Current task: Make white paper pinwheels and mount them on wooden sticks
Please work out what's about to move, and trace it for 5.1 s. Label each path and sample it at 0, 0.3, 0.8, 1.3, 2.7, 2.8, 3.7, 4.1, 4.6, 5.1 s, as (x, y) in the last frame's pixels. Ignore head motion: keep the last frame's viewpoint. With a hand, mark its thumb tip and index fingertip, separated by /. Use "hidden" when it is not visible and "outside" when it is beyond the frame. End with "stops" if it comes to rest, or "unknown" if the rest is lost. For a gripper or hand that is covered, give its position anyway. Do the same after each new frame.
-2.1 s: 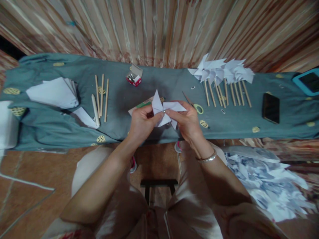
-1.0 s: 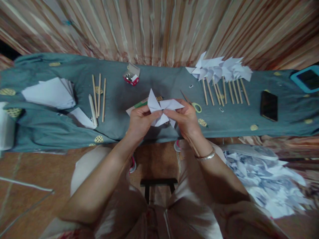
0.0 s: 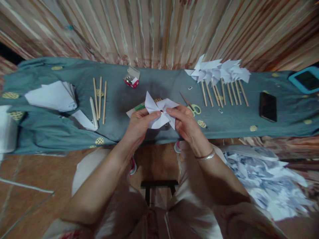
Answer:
white paper pinwheel: (161, 111) (162, 112) (162, 113) (162, 112) (157, 113) (157, 113) (161, 109) (165, 108) (168, 108) (174, 113)
wooden stick: (105, 102) (105, 102) (105, 102) (105, 102) (105, 102) (105, 102) (105, 102) (105, 102) (105, 102) (136, 119)
left hand: (164, 113)/(161, 111) (165, 114)/(162, 112) (166, 114)/(161, 113) (165, 113)/(161, 113) (161, 114)/(157, 115) (161, 113)/(157, 115) (135, 101)/(140, 104) (113, 101)/(110, 94) (108, 103)/(111, 95) (137, 120)/(137, 118)
right hand: (165, 109)/(164, 105) (162, 113)/(162, 107) (163, 112)/(164, 106) (162, 114)/(165, 106) (158, 114)/(161, 106) (158, 114)/(161, 106) (162, 109)/(165, 103) (166, 108)/(168, 103) (169, 108)/(172, 101) (176, 115)/(176, 107)

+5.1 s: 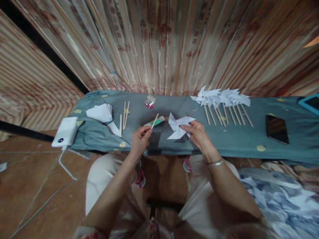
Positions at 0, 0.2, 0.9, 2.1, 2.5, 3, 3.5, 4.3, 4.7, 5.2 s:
white paper pinwheel: (178, 126) (184, 132) (167, 144) (165, 139) (163, 137) (163, 136) (166, 139) (163, 136) stops
wooden stick: (151, 129) (160, 143) (166, 151) (165, 149) stops
left hand: (152, 130)/(152, 129) (163, 137)/(162, 136) (170, 150)/(167, 146) (167, 149)/(164, 148) (166, 149)/(164, 151) (166, 147)/(165, 152) (165, 145)/(166, 148) (167, 147)/(166, 147) (166, 150)/(166, 148) (167, 149)/(166, 147)
right hand: (179, 127)/(181, 122) (184, 133)/(184, 128) (168, 145)/(168, 141) (167, 139)/(167, 139) (166, 138)/(164, 136) (166, 137)/(164, 135) (167, 139)/(167, 138) (167, 137)/(165, 135) stops

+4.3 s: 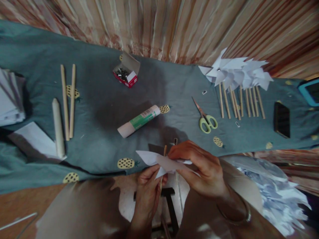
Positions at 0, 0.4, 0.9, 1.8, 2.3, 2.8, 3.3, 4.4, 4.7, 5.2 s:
white paper pinwheel: (165, 163) (166, 162) (166, 161) (166, 152) (164, 150) (160, 148) (158, 144) (159, 146) (158, 146) (159, 144)
wooden stick: (162, 178) (163, 178) (162, 178) (162, 179) (161, 181) (163, 184) (164, 188) (164, 192) (163, 192) (163, 189)
left hand: (168, 170)/(164, 167) (166, 174)/(165, 168) (167, 173)/(165, 166) (167, 171)/(165, 177) (168, 173)/(163, 171) (169, 174)/(162, 169) (169, 176)/(163, 172) (170, 184)/(163, 173) (170, 184)/(163, 174) (169, 179)/(162, 173)
right hand: (173, 162)/(170, 161) (173, 162)/(171, 160) (173, 162)/(170, 160) (170, 152)/(171, 150) (164, 152)/(165, 142) (161, 149)/(159, 139) (159, 146)/(157, 138) (159, 147)/(156, 142) (159, 148)/(155, 142) (159, 146)/(157, 140)

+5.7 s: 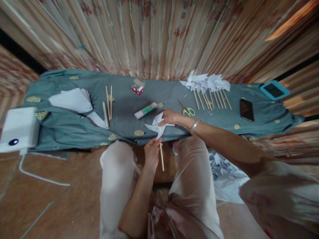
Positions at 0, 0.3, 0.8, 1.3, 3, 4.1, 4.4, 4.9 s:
white paper pinwheel: (158, 125) (158, 125) (158, 125) (157, 125) (158, 125) (161, 113) (164, 109) (167, 107)
wooden stick: (161, 145) (161, 145) (161, 146) (162, 145) (159, 146) (161, 135) (162, 130) (164, 126)
left hand: (163, 138)/(160, 138) (163, 137)/(160, 138) (163, 137)/(160, 137) (164, 137)/(160, 137) (163, 138)/(159, 137) (164, 132)/(161, 132) (165, 128)/(162, 128) (167, 125)/(162, 126)
right hand: (158, 126)/(157, 124) (157, 127)/(157, 124) (158, 127)/(157, 124) (158, 127)/(157, 125) (156, 127)/(156, 124) (165, 109)/(164, 108) (167, 110)/(165, 107) (167, 107)/(165, 105)

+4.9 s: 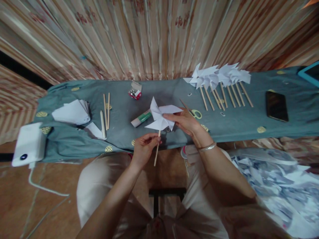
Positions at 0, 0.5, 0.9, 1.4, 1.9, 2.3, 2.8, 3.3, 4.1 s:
white paper pinwheel: (162, 116) (171, 110) (169, 104) (166, 106) (164, 109) (165, 112) (162, 116) (162, 116) (160, 114)
wooden stick: (159, 138) (162, 129) (161, 121) (157, 121) (157, 121) (159, 124) stops
left hand: (163, 137)/(159, 136) (169, 125)/(166, 125) (164, 120)/(163, 120) (158, 121)/(159, 122) (156, 121)/(157, 124) (154, 114)/(157, 112) (165, 117)/(163, 116) (163, 116)/(162, 115) (161, 114)/(161, 113)
right hand: (162, 116)/(161, 112) (172, 109)/(173, 107) (169, 104)/(169, 103) (167, 106)/(168, 104) (164, 109)/(165, 107) (166, 112)/(165, 110) (163, 116)/(162, 113) (163, 116)/(162, 112) (167, 111)/(166, 110)

